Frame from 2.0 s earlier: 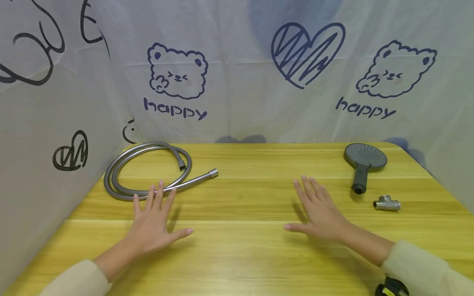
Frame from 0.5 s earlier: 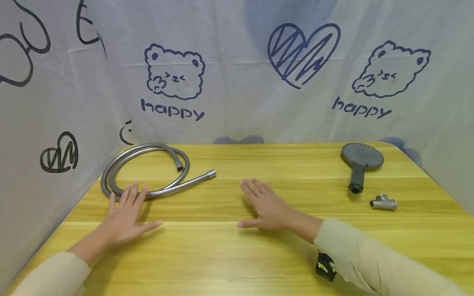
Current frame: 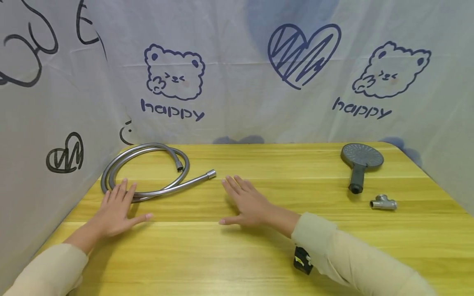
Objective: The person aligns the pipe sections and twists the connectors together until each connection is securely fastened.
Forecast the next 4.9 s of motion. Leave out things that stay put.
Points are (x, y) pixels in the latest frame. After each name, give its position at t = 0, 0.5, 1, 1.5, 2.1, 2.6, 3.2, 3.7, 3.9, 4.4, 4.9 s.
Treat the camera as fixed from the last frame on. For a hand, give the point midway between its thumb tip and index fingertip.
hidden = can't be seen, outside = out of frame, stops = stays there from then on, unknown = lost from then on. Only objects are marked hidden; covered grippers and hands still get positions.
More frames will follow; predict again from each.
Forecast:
coiled silver shower hose: (150, 194) (150, 194) (150, 194) (150, 194) (150, 194) (149, 197) (150, 199) (152, 203) (153, 205) (157, 208) (158, 209)
right hand: (221, 198) (207, 193) (196, 192) (187, 191) (174, 192) unknown

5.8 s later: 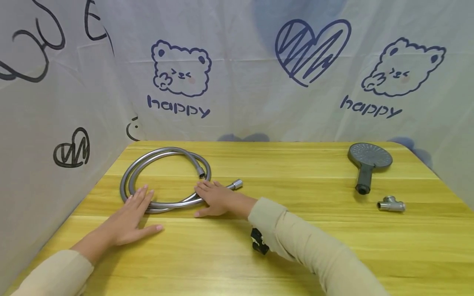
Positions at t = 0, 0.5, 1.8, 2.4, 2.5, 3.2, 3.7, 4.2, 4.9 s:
coiled silver shower hose: (171, 206) (176, 206) (189, 208) (195, 210) (196, 209) (204, 211) (209, 213) (213, 213) (220, 214)
left hand: (161, 205) (166, 206) (178, 208) (184, 209) (185, 209) unknown

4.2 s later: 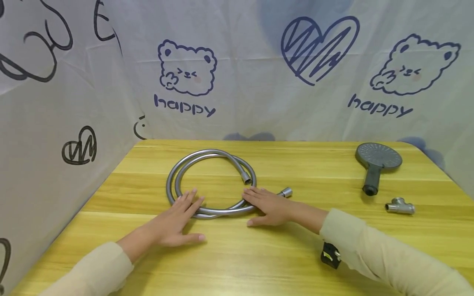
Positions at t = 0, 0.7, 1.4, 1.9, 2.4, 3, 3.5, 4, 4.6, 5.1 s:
coiled silver shower hose: (218, 212) (224, 213) (226, 213) (229, 214) (234, 216) (237, 218) (241, 220) (244, 223) (246, 224) (248, 225)

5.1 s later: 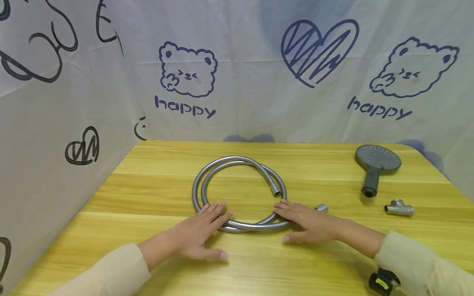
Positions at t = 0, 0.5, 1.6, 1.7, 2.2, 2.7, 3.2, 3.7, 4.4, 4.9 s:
gray handheld shower head: (376, 165) (376, 165) (376, 165) (376, 165) (376, 165) (373, 164) (373, 165) (373, 166) (369, 169) (361, 172)
left hand: (228, 228) (231, 210) (256, 187) (257, 185) (260, 176) (269, 172) (269, 182) stops
right hand: (274, 218) (291, 200) (338, 178) (342, 178) (355, 177) (362, 175) (358, 179) (347, 179) (337, 181) (326, 184)

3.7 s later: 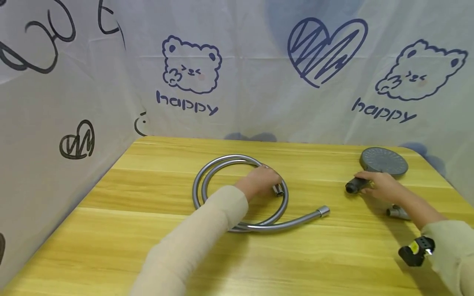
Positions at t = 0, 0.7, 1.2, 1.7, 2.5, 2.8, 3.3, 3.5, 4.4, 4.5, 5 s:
gray handheld shower head: (378, 169) (374, 172) (367, 175) (361, 178) (360, 179) (359, 180) (355, 181) (353, 183) (346, 188) (346, 187) (345, 181)
left hand: (271, 185) (271, 185) (271, 183) (272, 184) (278, 177) (280, 177) (280, 176) (280, 175) (276, 172) (275, 172) (273, 169)
right hand: (350, 182) (340, 183) (329, 186) (321, 186) (314, 185) (312, 183) (307, 183) (302, 183) (290, 181) (290, 180) (289, 174)

